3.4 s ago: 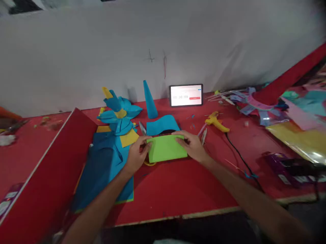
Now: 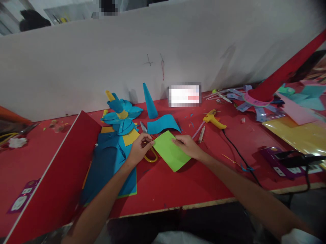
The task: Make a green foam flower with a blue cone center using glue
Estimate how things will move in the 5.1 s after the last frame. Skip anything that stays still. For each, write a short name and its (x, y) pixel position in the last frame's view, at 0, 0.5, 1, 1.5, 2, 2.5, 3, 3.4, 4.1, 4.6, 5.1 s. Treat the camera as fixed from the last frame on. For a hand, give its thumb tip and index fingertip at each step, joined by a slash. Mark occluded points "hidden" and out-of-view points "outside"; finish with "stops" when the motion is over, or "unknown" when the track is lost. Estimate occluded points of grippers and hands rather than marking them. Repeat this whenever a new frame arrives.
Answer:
green foam sheet: (172, 150) (172, 151) (170, 159) (173, 169) (173, 168) (173, 161) (175, 159) (174, 159) (175, 159) stops
left hand: (155, 141)/(150, 140) (154, 141)/(151, 140) (156, 144)/(155, 147) (162, 149)/(159, 154) (162, 150)/(159, 154) (157, 144)/(155, 149) (157, 143)/(155, 149) (157, 142)/(154, 148) (157, 144)/(153, 144) (158, 145)/(154, 145) (159, 145)/(154, 147)
right hand: (171, 139)/(181, 145) (171, 139)/(181, 144) (166, 145)/(176, 151) (167, 145)/(173, 152) (167, 145)/(173, 151) (171, 139)/(178, 145) (172, 138)/(177, 145) (173, 137)/(178, 145) (174, 139)/(175, 145) (174, 140)/(173, 145) (174, 141)/(173, 146)

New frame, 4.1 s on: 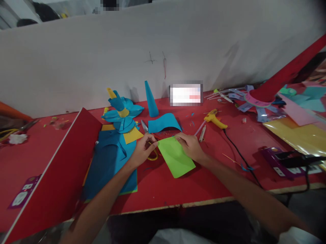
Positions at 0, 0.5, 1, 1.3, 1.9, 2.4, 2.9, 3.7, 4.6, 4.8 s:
left hand: (158, 142)/(154, 143) (159, 143)/(155, 144) (160, 143)/(155, 145) (160, 144)/(155, 146) (159, 145)/(155, 147) (159, 145)/(154, 143) (161, 145)/(152, 152) (165, 151)/(154, 159) (167, 152)/(166, 156) (167, 153)/(165, 158)

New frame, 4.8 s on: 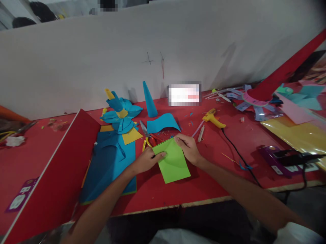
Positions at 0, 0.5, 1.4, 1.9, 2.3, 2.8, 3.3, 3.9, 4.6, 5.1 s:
green foam sheet: (172, 161) (169, 153) (170, 149) (172, 144) (173, 142) (174, 140) (170, 147) (170, 153) stops
left hand: (166, 153)/(164, 158) (162, 148)/(162, 152) (164, 150)/(160, 157) (165, 153)/(161, 159) (165, 153)/(159, 159) (164, 152)/(161, 157) (163, 152)/(165, 151) (159, 143)/(156, 147) (155, 140)/(157, 142) (153, 140)/(155, 139)
right hand: (174, 137)/(179, 146) (168, 141)/(171, 146) (172, 137)/(178, 145) (176, 133)/(180, 139) (177, 133)/(178, 138) (179, 131)/(181, 138) (173, 137)/(178, 144) (170, 139)/(174, 146) (169, 139)/(172, 146) (170, 139)/(170, 145)

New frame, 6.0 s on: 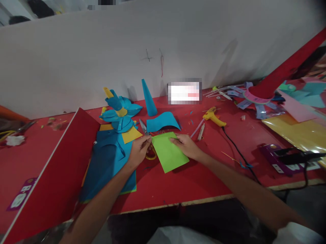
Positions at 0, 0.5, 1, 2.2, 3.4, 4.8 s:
green foam sheet: (170, 152) (170, 158) (172, 153) (165, 142) (164, 145) (128, 116)
left hand: (153, 138)/(151, 145) (156, 142)/(154, 150) (164, 149)/(156, 159) (158, 143)/(152, 157) (147, 134)/(149, 135) (139, 129)/(139, 133)
right hand: (169, 138)/(174, 145) (169, 140)/(171, 145) (173, 136)/(174, 142) (168, 139)/(178, 147) (167, 141)/(179, 147) (156, 151)/(154, 143)

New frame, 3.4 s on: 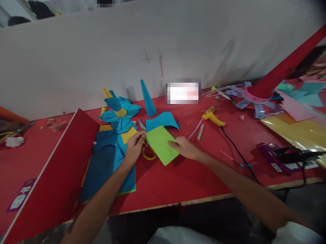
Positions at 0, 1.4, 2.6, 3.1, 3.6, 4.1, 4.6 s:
green foam sheet: (163, 145) (127, 116) (119, 115) (135, 116) (127, 114) (127, 66) (131, 66)
scissors with yellow and red handles: (145, 136) (145, 136) (152, 140) (155, 141) (159, 142) (160, 144) (167, 132)
curved blue foam piece: (162, 121) (162, 121) (162, 121) (160, 130) (155, 133) stops
left hand: (147, 134)/(148, 135) (138, 130)/(139, 133) (132, 127)/(131, 128) (140, 131)/(138, 130) (134, 129)/(129, 131) (138, 92)/(134, 96) (136, 92)/(133, 98)
right hand: (166, 141)/(178, 147) (156, 151)/(154, 143) (156, 166)/(156, 155) (161, 158)/(160, 157) (175, 155)/(164, 160) (174, 158)/(162, 158) (174, 146)/(167, 145)

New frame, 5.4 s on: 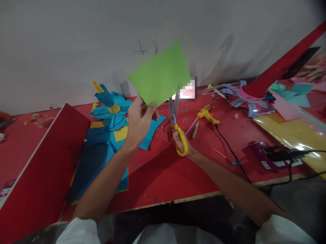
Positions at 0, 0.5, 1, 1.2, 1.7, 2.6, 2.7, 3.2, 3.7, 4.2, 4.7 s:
green foam sheet: (160, 76) (165, 82) (162, 84) (162, 84) (162, 84) (160, 83) (160, 83) (161, 85) stops
scissors with yellow and red handles: (175, 125) (179, 121) (178, 122) (178, 122) (179, 122) (181, 120) (180, 120) stops
left hand: (159, 102)/(156, 102) (160, 105)/(158, 104) (163, 105)/(156, 121) (162, 105)/(156, 122) (163, 106)/(157, 121) (160, 105)/(154, 120) (160, 105)/(154, 120) (163, 106)/(155, 120) (162, 105)/(155, 120) (163, 107)/(154, 118) (161, 105)/(156, 119)
right hand: (174, 133)/(167, 132) (178, 128)/(170, 129) (176, 131)/(170, 129) (176, 131)/(171, 129) (177, 130)/(171, 130) (180, 128)/(173, 130) (179, 128)/(173, 130) (178, 129)/(172, 132) (177, 129)/(175, 133) (180, 129)/(172, 131) (177, 129)/(175, 133)

